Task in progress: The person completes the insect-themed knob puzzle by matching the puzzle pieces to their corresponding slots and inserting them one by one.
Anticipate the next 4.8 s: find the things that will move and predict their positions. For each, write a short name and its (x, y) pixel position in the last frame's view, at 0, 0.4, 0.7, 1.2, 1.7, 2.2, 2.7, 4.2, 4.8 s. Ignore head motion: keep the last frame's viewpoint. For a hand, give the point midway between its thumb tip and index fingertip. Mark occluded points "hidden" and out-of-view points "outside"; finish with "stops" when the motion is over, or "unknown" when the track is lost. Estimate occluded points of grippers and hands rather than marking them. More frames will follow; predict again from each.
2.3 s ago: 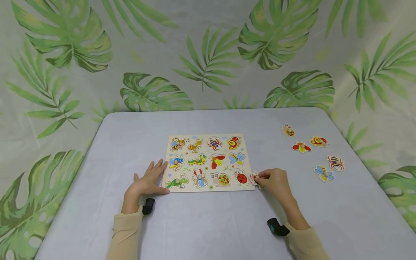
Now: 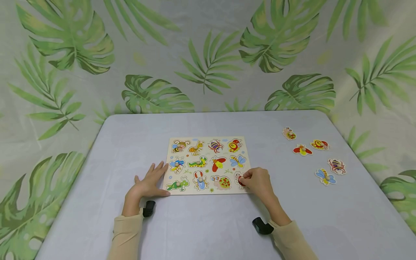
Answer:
blue-winged dragonfly puzzle piece: (326, 176) (326, 176) (326, 176) (326, 176) (326, 176) (326, 176) (326, 176) (322, 177) (313, 173)
right hand: (244, 180) (246, 180) (251, 179) (268, 176) (292, 174) (312, 174) (332, 177) (325, 177) (315, 174)

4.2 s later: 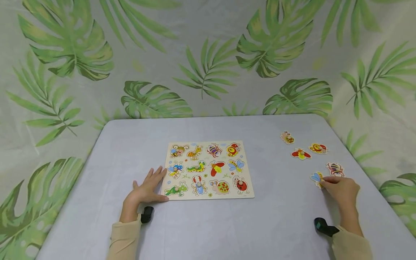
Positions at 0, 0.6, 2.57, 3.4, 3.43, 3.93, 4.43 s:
blue-winged dragonfly puzzle piece: (320, 180) (311, 176) (262, 167) (246, 167) (245, 167) (239, 166) (237, 166)
right hand: (324, 180) (314, 177) (266, 166) (252, 166) (251, 166) (245, 165) (241, 164)

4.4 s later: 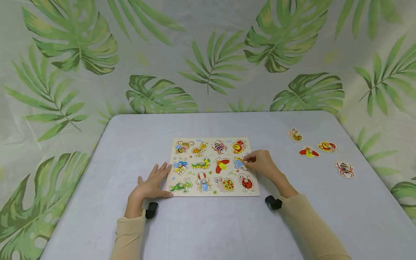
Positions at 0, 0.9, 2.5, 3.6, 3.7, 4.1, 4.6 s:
right hand: (247, 162) (245, 163) (280, 156) (311, 150) stops

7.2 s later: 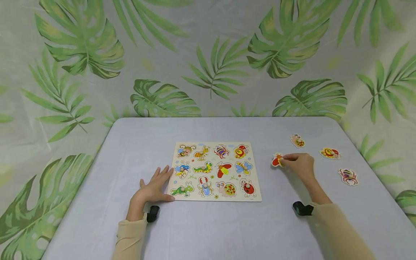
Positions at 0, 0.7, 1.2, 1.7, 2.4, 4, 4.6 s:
red-winged firefly puzzle piece: (280, 160) (268, 163) (260, 165) (250, 167) (240, 167) (224, 171) (224, 170)
right hand: (284, 159) (272, 161) (264, 162) (254, 164) (242, 165) (226, 168) (226, 168)

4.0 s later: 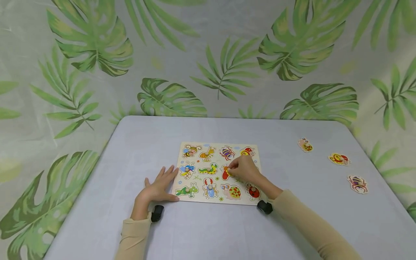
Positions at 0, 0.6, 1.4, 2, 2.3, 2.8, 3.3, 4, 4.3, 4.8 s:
right hand: (231, 170) (231, 170) (251, 158) (267, 151) (275, 149) (287, 148) (301, 146) (306, 146) stops

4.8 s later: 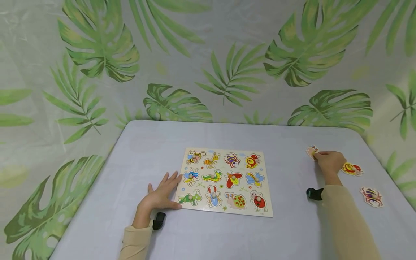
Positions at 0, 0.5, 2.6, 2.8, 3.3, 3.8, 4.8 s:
yellow snail puzzle piece: (314, 152) (314, 153) (280, 161) (276, 163) (266, 170) (258, 177) (242, 192)
right hand: (318, 153) (319, 154) (286, 160) (282, 163) (273, 169) (265, 176) (250, 191)

